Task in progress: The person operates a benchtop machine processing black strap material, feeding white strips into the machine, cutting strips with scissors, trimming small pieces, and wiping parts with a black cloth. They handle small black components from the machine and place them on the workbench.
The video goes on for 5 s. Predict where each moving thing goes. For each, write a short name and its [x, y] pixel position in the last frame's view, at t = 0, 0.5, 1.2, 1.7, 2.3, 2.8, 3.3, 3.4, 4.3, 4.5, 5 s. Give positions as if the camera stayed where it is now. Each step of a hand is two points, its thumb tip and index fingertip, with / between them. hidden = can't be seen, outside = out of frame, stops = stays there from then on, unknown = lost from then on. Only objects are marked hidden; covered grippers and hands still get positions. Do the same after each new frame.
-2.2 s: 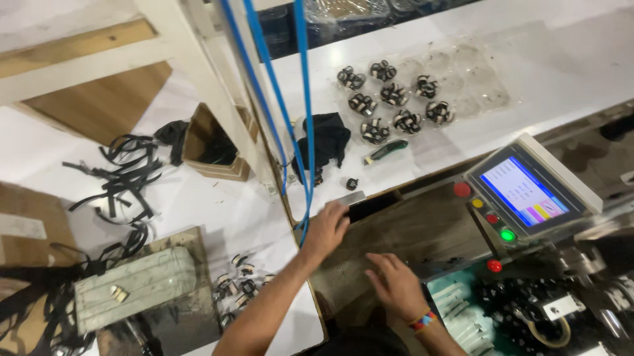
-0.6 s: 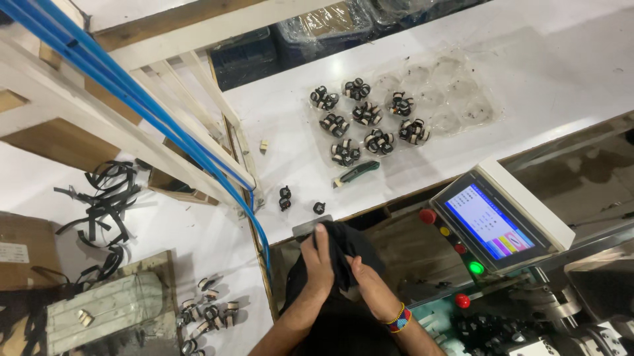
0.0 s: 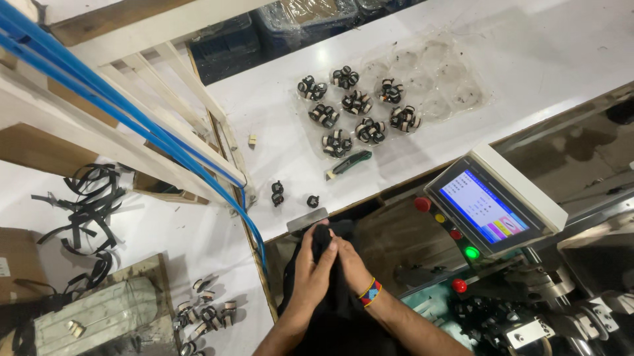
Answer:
black cloth: [327, 247] [333, 230] [322, 203] [265, 133] [264, 141] stops
green utility knife: [350, 163] [350, 163] [350, 163] [350, 163] [360, 204] [337, 265] [336, 266] [336, 266] [144, 178] [129, 188] [86, 216]
left hand: [330, 244]/[321, 225] [338, 247]/[327, 220] [326, 203]/[318, 198] [293, 140]/[270, 127] [346, 246]/[342, 235] [334, 260]/[341, 238] [332, 263]/[338, 241] [332, 263]/[338, 241] [162, 176]/[149, 178] [181, 163]/[174, 159] [121, 206]/[122, 199]
right hand: [334, 236]/[318, 233] [336, 251]/[329, 230] [344, 243]/[341, 215] [358, 205]/[351, 193] [352, 197]/[357, 191] [342, 258]/[339, 247] [340, 259]/[339, 252] [340, 259]/[339, 253] [352, 277]/[351, 259] [355, 289]/[353, 269] [342, 285]/[341, 270]

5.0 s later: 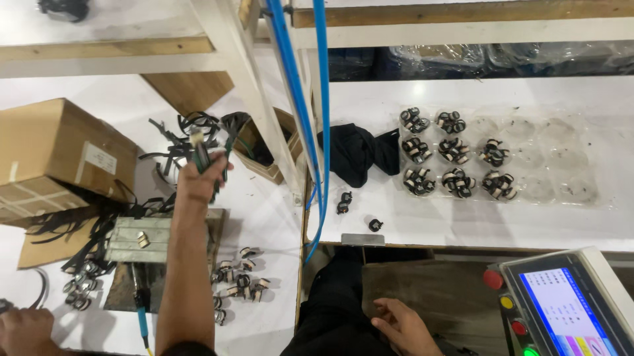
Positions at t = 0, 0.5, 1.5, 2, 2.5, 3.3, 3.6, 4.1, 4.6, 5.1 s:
green utility knife: [201, 158] [350, 291] [370, 296] [368, 298] [372, 301] [364, 285] [376, 288] [372, 286] [371, 303] [374, 309]
green-handled cutting pliers: [229, 146] [379, 293] [400, 332] [395, 303] [396, 301] [393, 311] [381, 325] [397, 316] [398, 311] [399, 311]
left hand: [225, 160]/[227, 154] [358, 295]/[362, 289] [360, 304]/[369, 287] [361, 305]/[369, 288] [366, 307]/[373, 291] [361, 298]/[365, 282] [378, 306]/[378, 292] [367, 288]/[373, 285] [365, 305]/[373, 297] [367, 309]/[374, 304]
right hand: [373, 318]/[375, 303] [383, 285]/[371, 277] [391, 354]/[397, 348] [391, 315]/[390, 295] [391, 310]/[390, 295] [395, 317]/[383, 316] [375, 322]/[377, 325] [396, 330]/[395, 327] [399, 328]/[394, 299] [403, 330]/[398, 299]

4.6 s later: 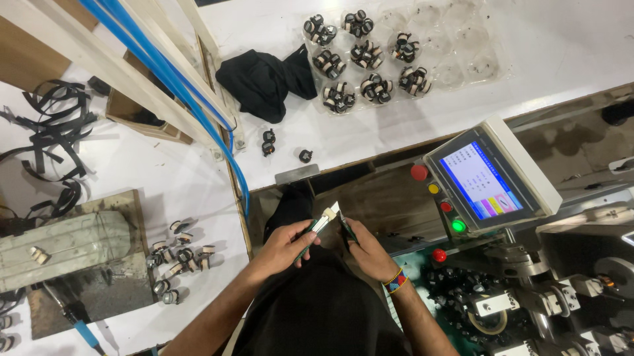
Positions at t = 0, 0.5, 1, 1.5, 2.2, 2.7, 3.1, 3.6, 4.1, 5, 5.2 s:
green utility knife: [314, 231] [317, 236] [316, 236] [316, 236] [316, 236] [317, 236] [317, 236] [315, 235] [319, 207] [308, 206] [299, 201]
green-handled cutting pliers: [347, 228] [347, 228] [347, 228] [347, 228] [346, 228] [346, 228] [346, 228] [344, 226] [354, 190] [318, 144] [244, 88]
left hand: [313, 234]/[321, 224] [316, 237]/[323, 230] [315, 240]/[323, 229] [315, 240]/[322, 230] [315, 240]/[321, 230] [314, 240]/[321, 230] [315, 240]/[322, 231] [314, 237]/[320, 227] [328, 201]/[334, 200] [312, 217]/[312, 201] [301, 206]/[301, 196]
right hand: [351, 243]/[341, 220] [354, 243]/[344, 218] [354, 244]/[344, 219] [353, 244]/[343, 219] [352, 245]/[340, 221] [351, 245]/[341, 220] [353, 246]/[343, 221] [339, 233]/[336, 225] [343, 185]/[339, 191] [317, 152]/[322, 143] [271, 111]/[274, 91]

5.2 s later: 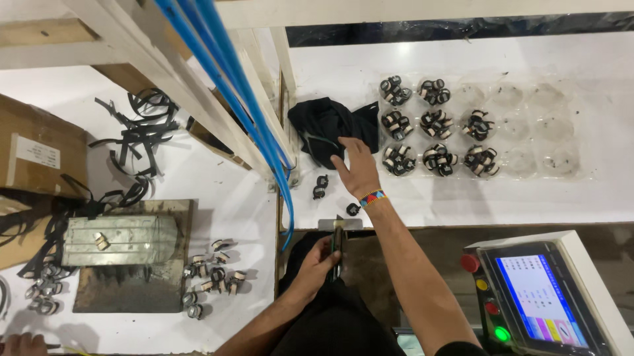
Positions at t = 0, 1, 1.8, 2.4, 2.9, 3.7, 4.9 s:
green utility knife: [337, 245] [368, 287] [354, 262] [351, 249] [348, 248] [343, 244] [338, 241]
small black coil component: [353, 209] [345, 220] [350, 229] stops
left hand: [337, 252]/[340, 241] [343, 227]/[344, 215] [344, 238]/[346, 228] [342, 237]/[343, 229] [339, 236]/[342, 229] [338, 238]/[339, 231] [333, 235]/[337, 229]
right hand: [333, 157]/[342, 139] [362, 299]/[377, 264] [355, 250]/[357, 248] [350, 247]/[353, 242] [346, 247]/[352, 241] [344, 247]/[348, 249] [342, 249]/[344, 244]

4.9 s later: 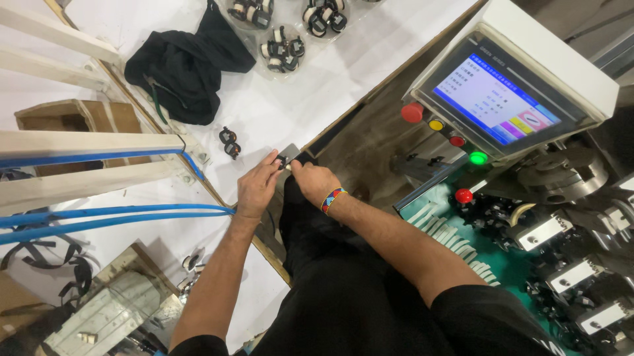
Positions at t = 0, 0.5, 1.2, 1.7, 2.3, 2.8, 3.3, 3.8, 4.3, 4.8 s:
green utility knife: [291, 169] [288, 166] [294, 170] [291, 170] [289, 170] [289, 169] [285, 168] [289, 166] [288, 168] [324, 112]
small black coil component: [281, 160] [279, 157] [279, 158] [279, 158] [278, 159] [278, 159] [277, 158] [279, 158] [279, 159] [269, 148]
left hand: [278, 170]/[277, 163] [278, 166]/[276, 157] [280, 161]/[274, 152] [280, 162]/[273, 154] [278, 165]/[272, 157] [279, 164]/[273, 155] [278, 162]/[274, 155] [278, 158]/[277, 147] [280, 159]/[276, 149] [276, 151]/[254, 131]
right hand: [300, 174]/[299, 168] [295, 169]/[294, 163] [289, 168]/[295, 165] [287, 169]/[293, 166] [286, 171]/[292, 166] [286, 169]/[291, 165] [293, 170]/[292, 163] [291, 168]/[291, 162] [281, 167]/[291, 163] [305, 93]/[323, 67]

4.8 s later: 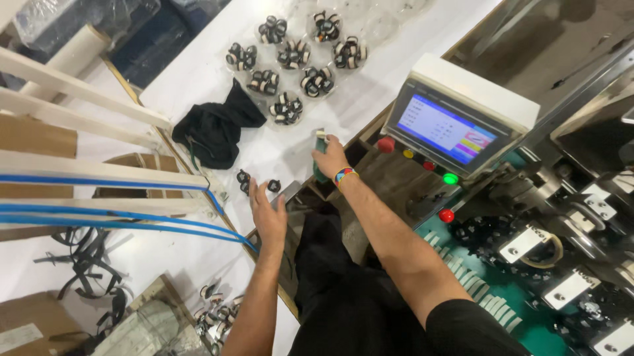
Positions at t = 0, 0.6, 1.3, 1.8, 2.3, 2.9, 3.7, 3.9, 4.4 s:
rotating shaft with six coil holders: [579, 252] [579, 252] [579, 252] [579, 252] outside outside outside stops
short lever with red ball knob: [447, 216] [447, 216] [442, 199] [435, 201] [440, 207] [452, 219] [446, 219] stops
left hand: [284, 190]/[265, 174] [376, 241]/[373, 235] [449, 170]/[447, 184] [437, 171]/[433, 188] [436, 164]/[436, 176] [425, 150]/[429, 167] [418, 287]/[405, 285] [389, 288]/[379, 288] [398, 271]/[392, 268]
right hand: [309, 143]/[323, 123] [443, 298]/[447, 295] outside unknown

